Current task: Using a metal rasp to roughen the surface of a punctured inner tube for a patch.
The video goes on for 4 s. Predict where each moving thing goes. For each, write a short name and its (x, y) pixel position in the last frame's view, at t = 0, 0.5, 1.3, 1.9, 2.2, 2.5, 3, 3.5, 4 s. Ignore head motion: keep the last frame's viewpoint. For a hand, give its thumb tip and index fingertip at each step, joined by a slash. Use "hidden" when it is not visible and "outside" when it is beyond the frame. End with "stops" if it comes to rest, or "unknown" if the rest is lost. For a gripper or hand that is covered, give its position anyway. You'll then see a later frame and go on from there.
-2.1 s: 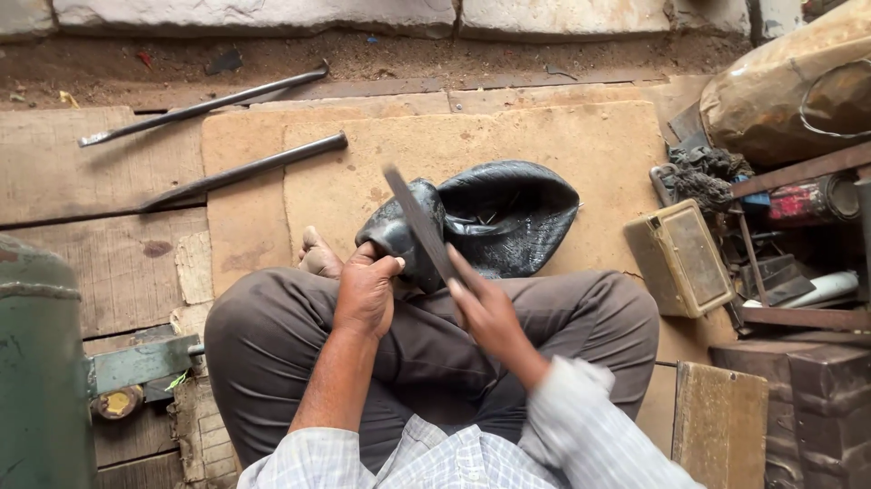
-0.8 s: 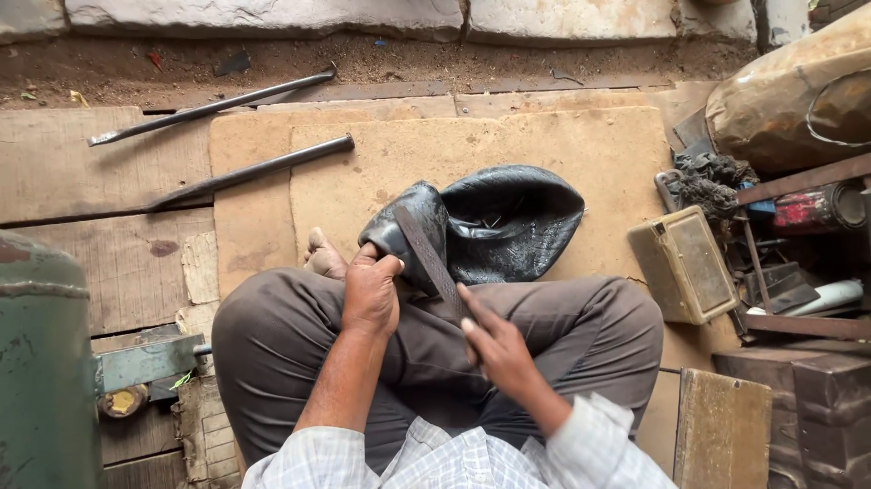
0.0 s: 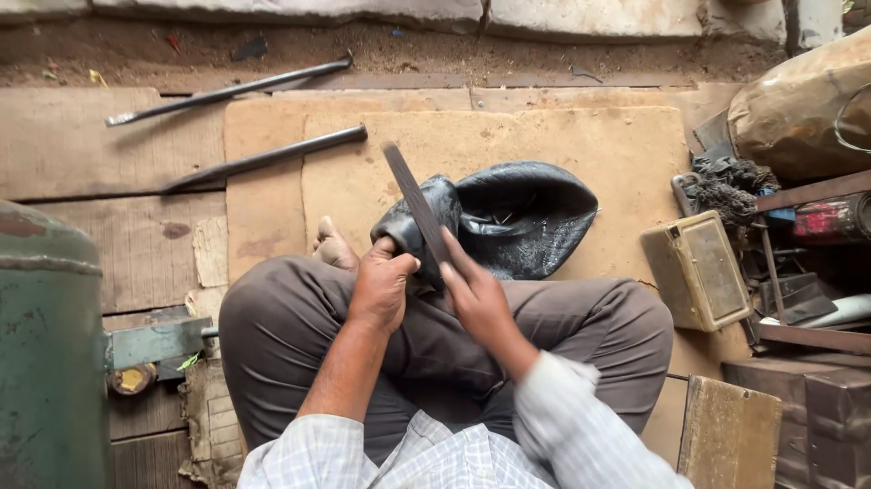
flat metal rasp: (419, 208) (427, 243) (413, 175) (415, 164) (442, 270) (419, 191) (419, 204) (432, 241) (446, 267)
left hand: (417, 261)/(420, 235) (410, 257)/(408, 222) (417, 256)/(416, 223) (421, 258)/(423, 235) stops
right hand: (442, 270)/(442, 230) (456, 308)/(456, 268) (435, 236)/(437, 197) (436, 233)/(440, 193) (470, 331)/(470, 291) (438, 256)/(440, 220) (438, 264)/(438, 226) (456, 303)/(456, 266) (473, 326)/(473, 289)

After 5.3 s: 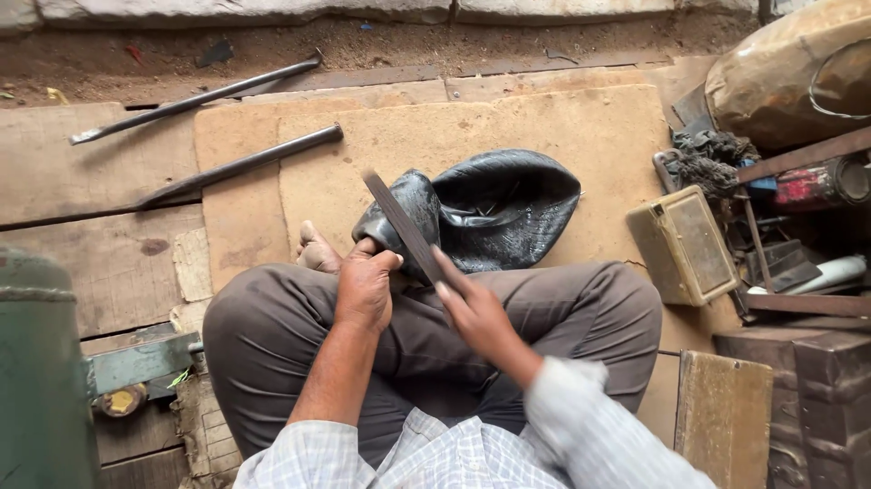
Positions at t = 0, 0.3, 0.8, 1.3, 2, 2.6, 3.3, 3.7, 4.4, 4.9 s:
flat metal rasp: (407, 231) (431, 149) (455, 162) (448, 160) (420, 200) (448, 196) (427, 240) (427, 239) (403, 217) (436, 251)
black rubber inner tube: (471, 213) (475, 216) (472, 202) (466, 190) (467, 191) (486, 219) (493, 231) stops
left hand: (400, 257)/(401, 232) (403, 260)/(402, 230) (385, 225)/(396, 218) (362, 217)/(388, 210) (359, 211)/(392, 206) (400, 247)/(403, 238) (412, 254)/(403, 232) (412, 261)/(407, 231) (414, 261)/(418, 245) (416, 258)/(419, 240)
right hand: (440, 290)/(436, 248) (444, 216)/(448, 179) (473, 192)/(469, 173) (465, 205)/(469, 194) (455, 245)/(450, 270) (462, 265)/(471, 279) (453, 286)/(443, 266) (448, 289)/(439, 269) (429, 264)/(425, 228) (465, 300)/(460, 267)

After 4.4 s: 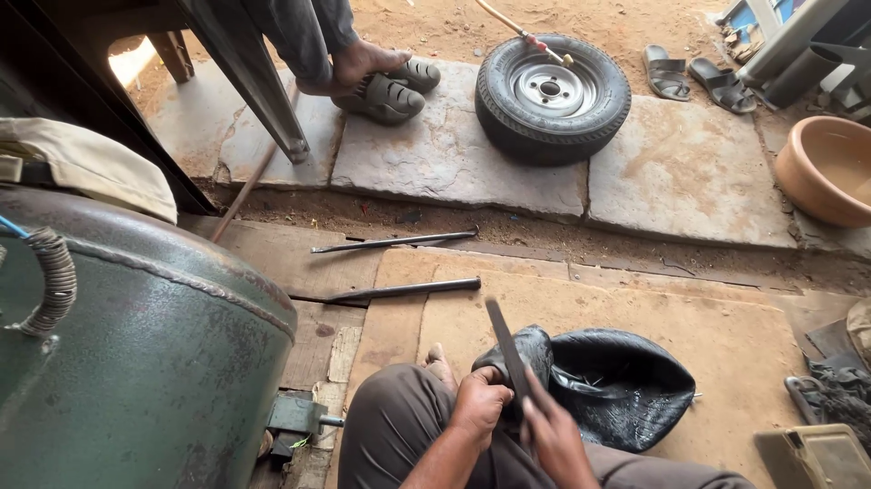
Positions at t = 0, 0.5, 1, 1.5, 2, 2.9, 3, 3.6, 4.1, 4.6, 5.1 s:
flat metal rasp: (510, 355) (532, 395) (535, 414) (533, 377) (525, 334) (540, 410) (525, 367) (548, 394) (559, 375) (529, 384) (531, 382)
black rubber inner tube: (585, 387) (586, 386) (586, 386) (585, 385) (587, 384) (580, 371) (581, 368) (594, 385) stops
left hand: (512, 395)/(519, 382) (516, 392)/(521, 377) (515, 394)/(522, 377) (514, 389)/(520, 375) (516, 390)/(520, 378) (516, 382)/(518, 374) (515, 385)/(516, 376) (518, 389)/(522, 364) stops
right hand: (525, 403)/(527, 370) (552, 453)/(553, 418) (560, 450)/(559, 415) (548, 418)/(545, 385) (535, 387)/(539, 354) (567, 470)/(565, 430) (542, 423)/(543, 387) (563, 460)/(565, 422) (570, 428)/(565, 444) (548, 435)/(547, 456) (551, 432)/(548, 455)

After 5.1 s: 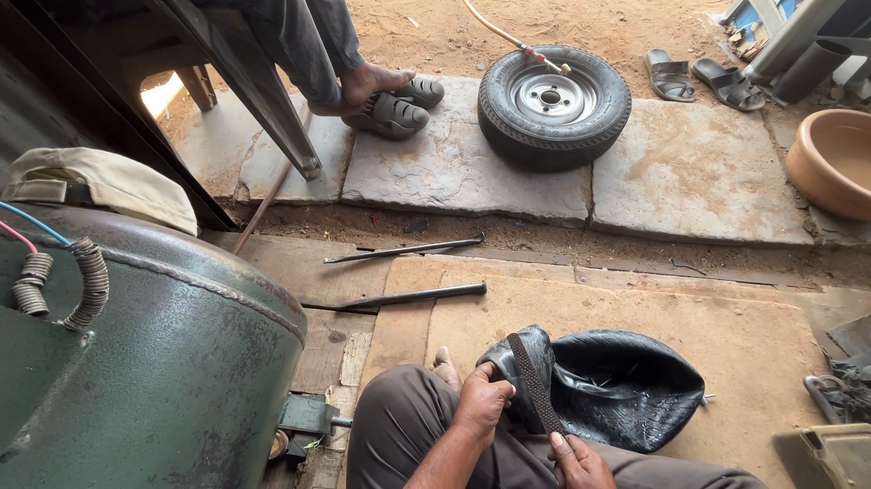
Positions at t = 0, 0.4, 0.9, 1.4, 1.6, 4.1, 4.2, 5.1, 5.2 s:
flat metal rasp: (535, 387) (534, 387) (519, 361) (533, 388) (530, 336) (599, 320) (603, 318) (618, 313) (623, 315)
black rubber inner tube: (593, 387) (593, 387) (591, 385) (591, 386) (595, 384) (569, 364) stops
right hand: (555, 436)/(553, 460) (554, 434)/(551, 459) (533, 400)/(534, 426) (551, 453)/(546, 433) (543, 376)/(540, 398) (599, 347)/(591, 361) (597, 342)/(590, 355) (619, 346)/(607, 364) (620, 347)/(608, 363)

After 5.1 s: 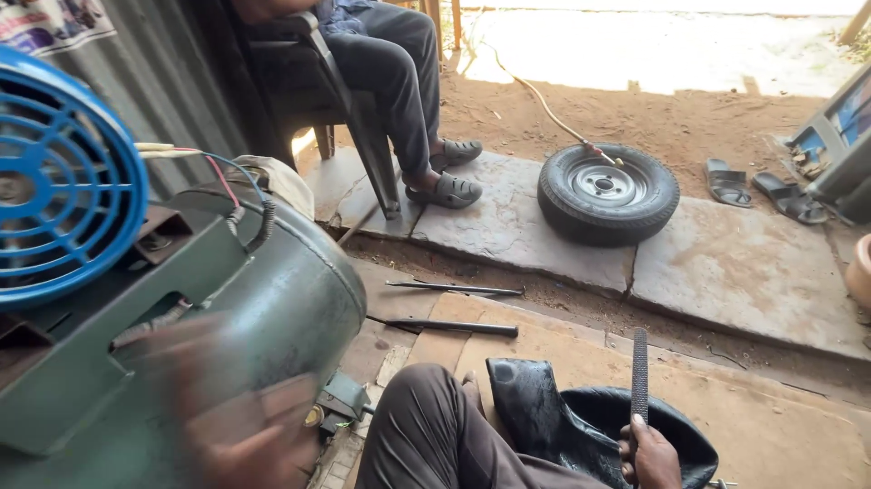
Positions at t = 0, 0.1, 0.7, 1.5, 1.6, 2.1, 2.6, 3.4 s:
flat metal rasp: (640, 383) (644, 385) (618, 383) (549, 397) (545, 410) (532, 349) (527, 354) (594, 370)
right hand: (637, 415)/(624, 432) (636, 414)/(624, 429) (626, 422)/(611, 438) (567, 447)/(571, 420) (561, 461)/(564, 434) (536, 396)/(543, 372) (535, 401)/(542, 377) (607, 418)/(610, 407)

